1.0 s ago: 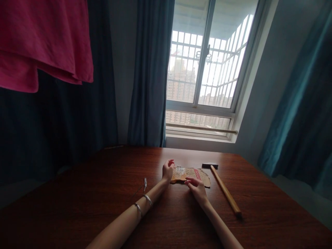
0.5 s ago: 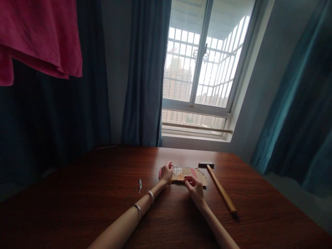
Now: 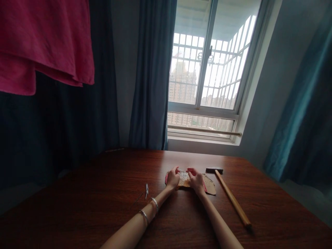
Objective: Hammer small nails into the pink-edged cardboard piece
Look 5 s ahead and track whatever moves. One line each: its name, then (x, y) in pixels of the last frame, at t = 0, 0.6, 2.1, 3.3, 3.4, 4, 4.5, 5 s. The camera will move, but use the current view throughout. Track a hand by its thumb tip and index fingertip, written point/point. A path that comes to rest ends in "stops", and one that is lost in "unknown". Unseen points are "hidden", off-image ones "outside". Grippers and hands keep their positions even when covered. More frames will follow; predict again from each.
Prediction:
wooden-handled hammer: (229, 194) (229, 194) (229, 194) (228, 191) (228, 191) (225, 190) (213, 182) (206, 184)
left hand: (177, 175)/(178, 167) (177, 175)/(179, 167) (187, 172)/(185, 172) stops
right hand: (189, 171)/(187, 169) (188, 172)/(184, 172) (187, 174)/(184, 175) (223, 189)/(229, 185) (223, 190)/(226, 189) (222, 187)/(221, 182) (207, 178)/(207, 169) (203, 184)/(199, 173)

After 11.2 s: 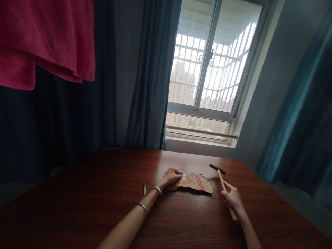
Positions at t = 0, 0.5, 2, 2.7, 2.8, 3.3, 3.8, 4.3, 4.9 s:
wooden-handled hammer: (225, 190) (224, 192) (227, 198) stops
small metal nail: hidden hidden hidden hidden hidden hidden hidden (166, 188) (186, 195)
left hand: (182, 176)/(182, 175) (182, 176)/(182, 175) (184, 175)/(183, 171) (157, 172)/(157, 172) (149, 175)/(148, 176) (138, 197)/(135, 198) (133, 197)/(133, 198) (167, 186)/(166, 188) (189, 192)/(187, 195)
right hand: (224, 191)/(224, 180) (222, 193)/(224, 185) (193, 190)/(192, 180) (196, 191)/(192, 185) (196, 191)/(192, 186) (197, 192)/(192, 186) (196, 192)/(191, 187) (192, 189)/(187, 185) (188, 191)/(185, 191)

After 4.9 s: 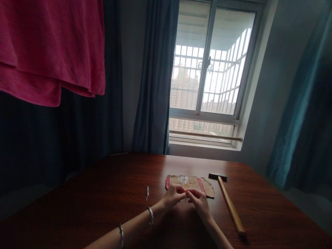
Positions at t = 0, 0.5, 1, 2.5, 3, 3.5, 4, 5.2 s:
small metal nail: (186, 196) (197, 181) (192, 176) (186, 178) stops
left hand: (188, 194)/(187, 196) (179, 184)/(174, 171) (181, 193)/(176, 173) (179, 193)/(176, 174) (179, 184)/(176, 171) (186, 179)/(185, 172) (186, 178)/(185, 177) (186, 178)/(185, 178)
right hand: (188, 192)/(185, 193) (197, 179)/(196, 179) (192, 172)/(191, 173) (187, 175)/(185, 175) (187, 178)/(185, 179) (186, 179)/(185, 180) (186, 179)/(185, 181) (222, 190)/(221, 192)

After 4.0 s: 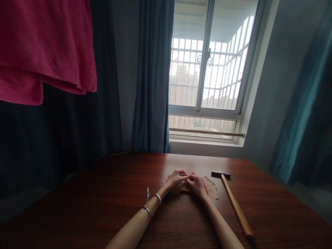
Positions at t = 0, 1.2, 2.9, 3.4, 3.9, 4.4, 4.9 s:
wooden-handled hammer: (234, 201) (230, 197) (204, 191) (205, 189) stops
right hand: (188, 178)/(187, 180) (226, 189)/(225, 191) (199, 182)/(198, 183) (201, 182)/(200, 183) (201, 181)/(200, 182) (206, 177)/(207, 186) (201, 182)/(202, 185)

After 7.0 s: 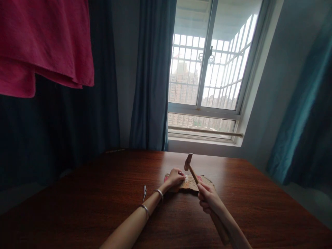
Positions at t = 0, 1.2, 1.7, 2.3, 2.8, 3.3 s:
wooden-handled hammer: (201, 190) (201, 190) (213, 188) (226, 194) (228, 195) (228, 196)
left hand: (185, 177)/(184, 178) (185, 177)/(184, 178) (185, 177)/(184, 178) (177, 167)/(179, 166) (173, 173)/(178, 169) (175, 174)/(178, 174)
right hand: (196, 183)/(194, 182) (197, 184)/(194, 184) (207, 183)/(205, 179) (222, 190)/(220, 188) (223, 191)/(222, 189) (223, 190)/(223, 188)

